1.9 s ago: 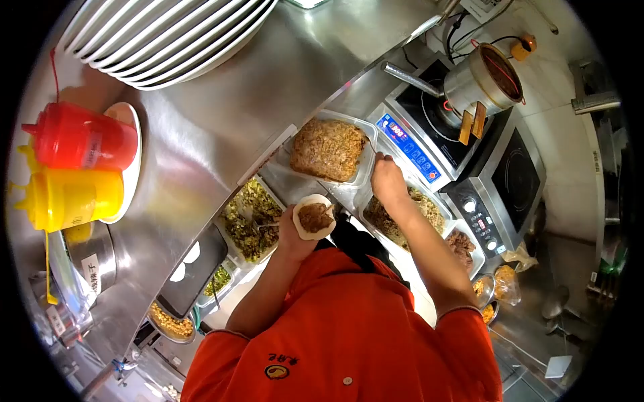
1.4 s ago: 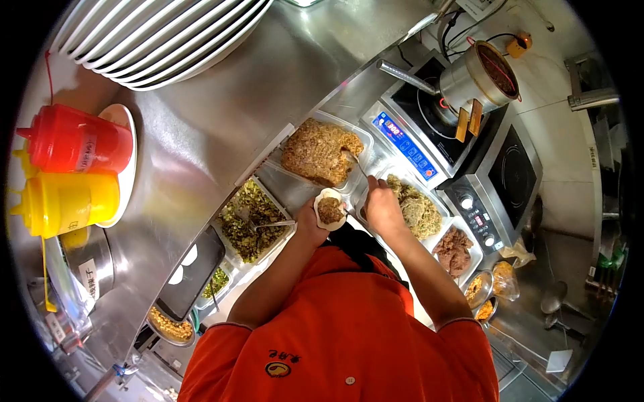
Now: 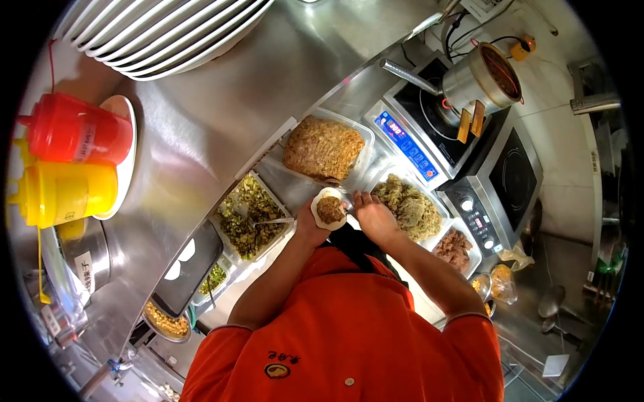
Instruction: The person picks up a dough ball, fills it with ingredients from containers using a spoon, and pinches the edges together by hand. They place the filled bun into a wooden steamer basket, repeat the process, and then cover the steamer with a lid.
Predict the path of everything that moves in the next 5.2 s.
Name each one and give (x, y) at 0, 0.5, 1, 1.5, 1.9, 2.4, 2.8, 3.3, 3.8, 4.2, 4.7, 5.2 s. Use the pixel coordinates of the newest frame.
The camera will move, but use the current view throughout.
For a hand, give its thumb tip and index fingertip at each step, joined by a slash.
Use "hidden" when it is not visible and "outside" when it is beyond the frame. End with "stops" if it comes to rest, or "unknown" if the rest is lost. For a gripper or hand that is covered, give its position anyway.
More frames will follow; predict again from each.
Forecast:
dough wrapper with filling: (329, 209) (330, 208) (330, 208) (323, 188) (329, 184) (325, 206) (322, 210) (325, 203) (320, 200) (324, 201) (324, 204) (314, 211)
metal spoon: (345, 193) (354, 187) (361, 188) (355, 205) (353, 220) (347, 250) (358, 265) (357, 240) (348, 235) (347, 242) (338, 242) (333, 259)
left hand: (317, 194)/(334, 188) (318, 193)/(333, 187) (318, 193)/(333, 188) (326, 183)/(332, 170) (348, 192)/(338, 168) (308, 184)/(330, 181) (305, 183)/(326, 183) (307, 183)/(322, 177) (309, 181)/(327, 173) (308, 181)/(326, 173) (305, 188)/(324, 180) (300, 184)/(319, 182)
right hand: (363, 209)/(360, 190) (367, 200)/(366, 185) (377, 195)/(372, 196) (373, 221)/(364, 207) (369, 236)/(362, 225) (366, 247)/(352, 246) (378, 252)/(364, 254) (375, 247)/(364, 238) (382, 247)/(374, 227) (379, 246)/(372, 226) (365, 247)/(353, 247) (367, 258)/(353, 265)

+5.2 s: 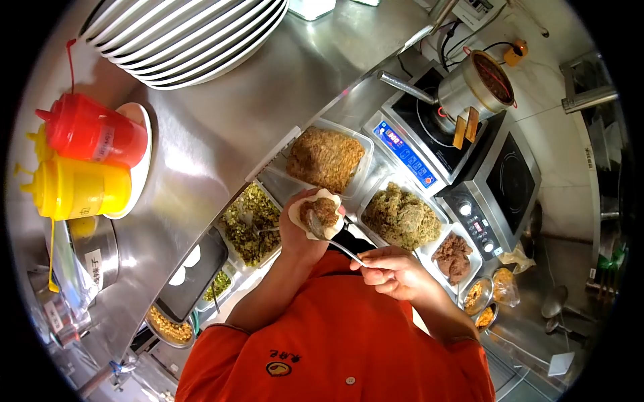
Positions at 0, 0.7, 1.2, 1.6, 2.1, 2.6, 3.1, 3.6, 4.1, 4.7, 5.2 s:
dough wrapper with filling: (317, 214) (300, 220) (314, 224) (315, 233) (311, 238) (313, 241) (306, 244) (303, 240) (300, 237) (298, 233) (297, 228)
metal spoon: (334, 243) (355, 185) (348, 196) stops
left hand: (303, 189)/(321, 187) (284, 206)/(298, 197) (296, 208)/(313, 199) (303, 213)/(317, 211) (301, 215)/(320, 218) (305, 218)/(324, 220) (302, 218)/(320, 223) (299, 215)/(317, 220) (295, 215)/(310, 220) (292, 210)/(305, 217) (289, 205)/(303, 214)
right hand: (367, 258)/(354, 265) (365, 199)/(365, 192) (335, 211)/(336, 205) (335, 222)/(337, 214) (335, 227)/(334, 213) (329, 232)/(326, 226) (330, 240)/(326, 227) (324, 236)/(321, 230) (320, 239)/(319, 231) (316, 232)/(313, 225) (311, 223)/(309, 217)

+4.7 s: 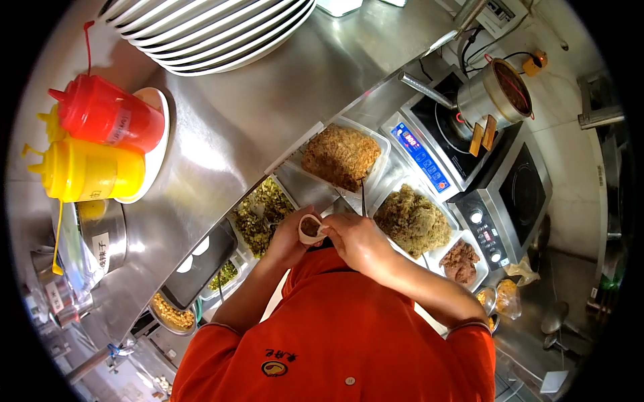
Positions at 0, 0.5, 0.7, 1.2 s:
dough wrapper with filling: (311, 229) (310, 224) (310, 218) (314, 216)
left hand: (306, 205)/(319, 213) (304, 201)/(317, 210) (309, 212)/(318, 198) (309, 211)/(320, 197)
right hand: (330, 229)/(326, 222) (325, 219)/(323, 213) (329, 219)/(327, 213) (333, 217)/(333, 210)

